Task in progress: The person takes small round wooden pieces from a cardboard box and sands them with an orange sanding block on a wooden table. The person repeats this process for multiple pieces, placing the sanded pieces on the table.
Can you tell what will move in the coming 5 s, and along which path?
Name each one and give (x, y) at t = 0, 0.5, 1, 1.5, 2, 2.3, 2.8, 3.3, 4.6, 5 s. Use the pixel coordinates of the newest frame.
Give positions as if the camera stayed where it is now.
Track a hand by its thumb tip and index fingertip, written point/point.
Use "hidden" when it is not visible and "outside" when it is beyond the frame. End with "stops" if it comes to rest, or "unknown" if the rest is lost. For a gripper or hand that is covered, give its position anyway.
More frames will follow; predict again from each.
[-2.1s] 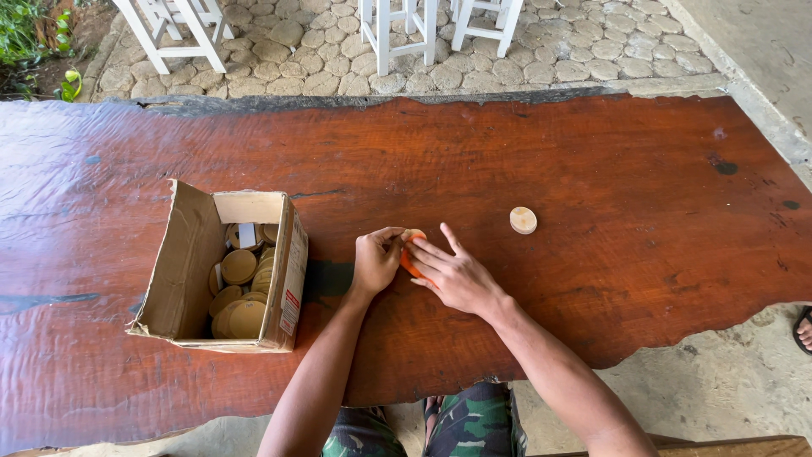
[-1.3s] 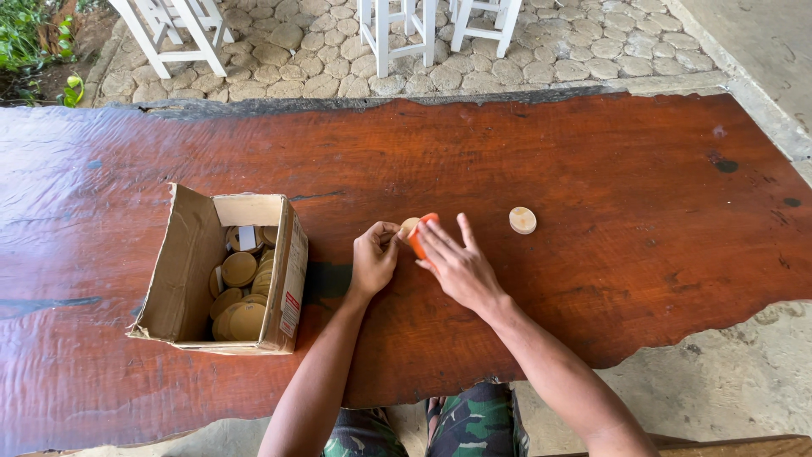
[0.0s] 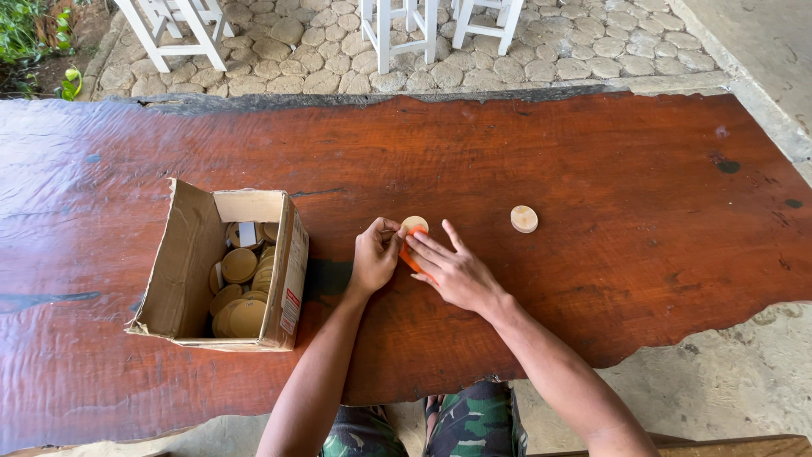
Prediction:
orange sandpaper: (414, 251) (426, 233) (414, 252) (427, 234) (416, 250) (415, 251) (435, 232) (430, 266) (434, 259) (434, 259)
round wooden disc: (415, 228) (413, 236) (414, 238) (413, 240) (412, 231) (412, 230) (400, 220) (422, 235) (524, 216) (526, 218)
left hand: (403, 229)/(404, 232) (406, 232)/(411, 235) (405, 230)/(415, 232) (407, 230)/(416, 232) (400, 229)/(409, 231) (399, 227)/(407, 230) (383, 219)/(392, 219) (411, 231)/(414, 232) (391, 220)/(396, 216) (390, 221)/(395, 215)
right hand: (411, 275)/(407, 251) (421, 259)/(418, 232) (413, 277)/(409, 254) (422, 261)/(419, 235) (415, 274)/(412, 249) (412, 275)/(410, 251) (428, 253)/(429, 231) (422, 261)/(437, 225) (510, 221)/(538, 207) (510, 221)/(545, 202)

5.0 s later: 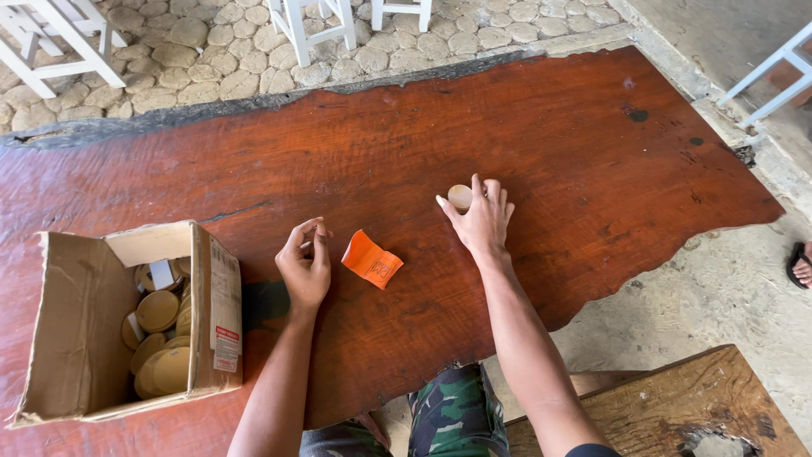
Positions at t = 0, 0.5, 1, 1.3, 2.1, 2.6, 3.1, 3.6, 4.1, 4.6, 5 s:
orange sandpaper: (372, 259) (359, 260) (366, 254) (357, 258) (360, 256) (361, 253) (360, 251) (369, 245) (384, 235) (370, 238) (367, 246)
round wooden disc: hidden hidden hidden hidden hidden hidden (165, 265) (334, 262) (349, 237) (352, 230) (350, 228)
left hand: (317, 228)/(321, 221) (307, 228)/(309, 219) (313, 309)/(309, 286) (145, 310)/(160, 312) (149, 282)/(159, 291) (167, 291)/(155, 290) (160, 274)/(161, 266) (322, 264)/(325, 249) (341, 238)/(343, 233) stops
right hand: (443, 204)/(474, 179) (361, 311)/(351, 260) (367, 280)/(353, 258) (355, 282)/(347, 259) (357, 276)/(352, 260) (361, 271)/(356, 257) (360, 269)/(355, 257) (369, 262)/(361, 248) (387, 244)/(370, 226) (380, 251)/(356, 230) (380, 254)/(352, 239)

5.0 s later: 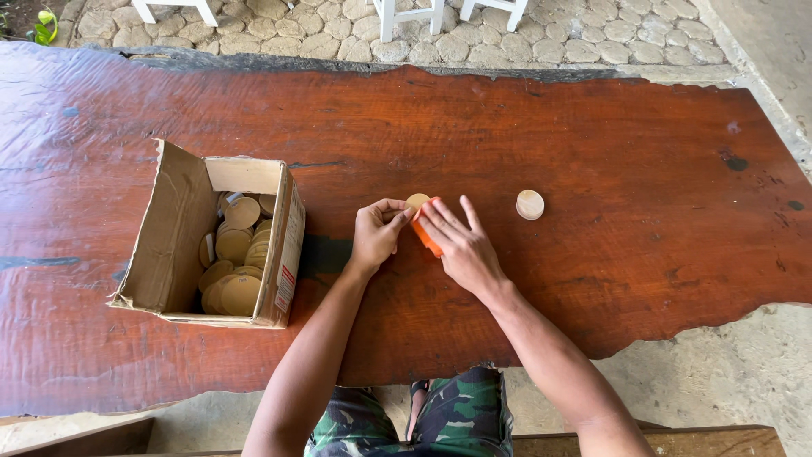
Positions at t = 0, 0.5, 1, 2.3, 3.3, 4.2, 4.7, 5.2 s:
right hand: (440, 240)/(420, 218) (445, 242)/(421, 218) (436, 249)/(413, 233) (442, 245)/(418, 227) (451, 239)/(431, 211) (439, 252)/(413, 233) (449, 242)/(430, 212) (446, 246)/(425, 218)

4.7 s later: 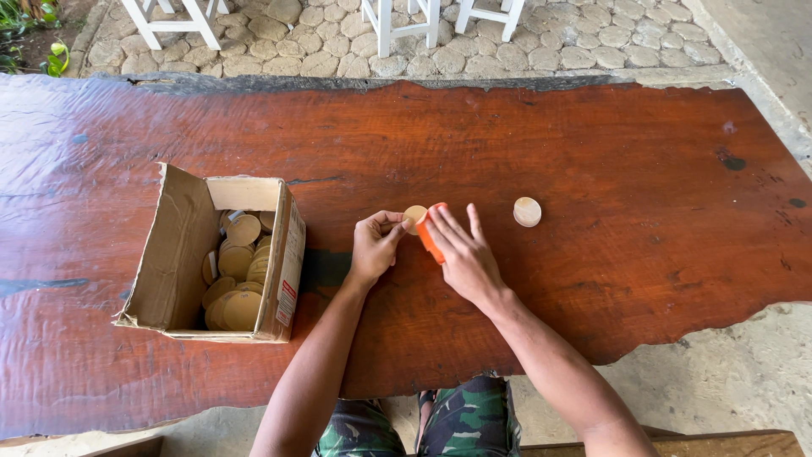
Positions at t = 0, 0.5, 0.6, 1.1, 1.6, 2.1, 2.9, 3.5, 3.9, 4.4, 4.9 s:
orange sandpaper: (433, 234) (426, 240) (418, 252) (431, 234) (423, 244) (418, 251) (427, 239) (418, 252) (417, 251) (420, 244) (431, 234)
right hand: (446, 251)/(426, 222) (443, 255)/(421, 229) (438, 261)/(410, 244) (449, 251)/(427, 221) (443, 258)/(416, 235) (437, 261)/(411, 243) (444, 256)/(420, 229) (438, 263)/(409, 243) (438, 263)/(408, 242) (442, 258)/(414, 234) (447, 250)/(425, 225)

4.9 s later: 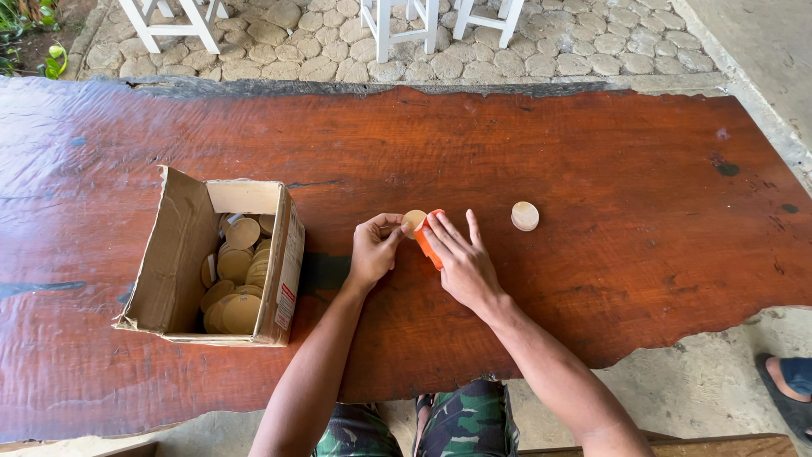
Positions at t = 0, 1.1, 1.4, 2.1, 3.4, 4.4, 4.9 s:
orange sandpaper: (430, 239) (431, 238) (427, 240) (422, 247) (420, 258) stops
right hand: (446, 255)/(424, 230) (449, 255)/(427, 227) (447, 257)/(422, 230) (444, 260)/(415, 238) (441, 267)/(411, 253) (447, 261)/(415, 244) (445, 264)/(413, 245)

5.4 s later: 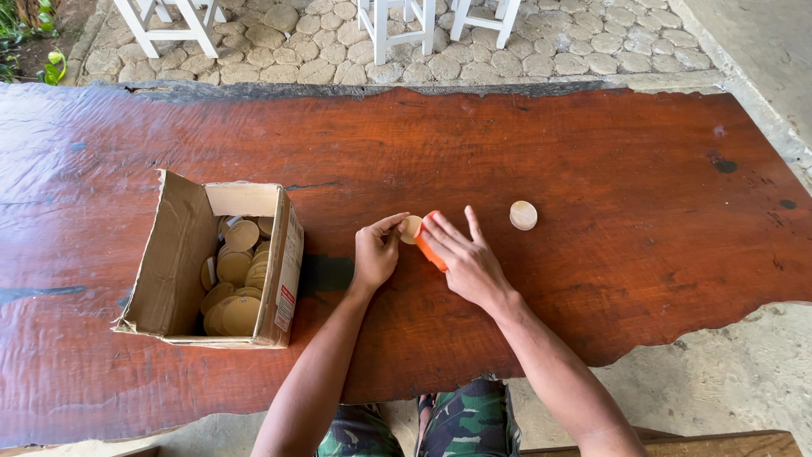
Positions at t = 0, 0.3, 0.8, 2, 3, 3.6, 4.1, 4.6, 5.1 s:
orange sandpaper: (431, 241) (431, 242) (423, 252) (419, 263) (420, 260) (428, 243) (419, 260) (426, 243) (420, 260)
right hand: (450, 256)/(420, 232) (451, 257)/(421, 232) (445, 263)/(412, 243) (441, 267)/(411, 259) (442, 266)/(415, 255) (449, 259)/(423, 235) (440, 266)/(413, 254) (445, 256)/(421, 233) (439, 268)/(412, 254)

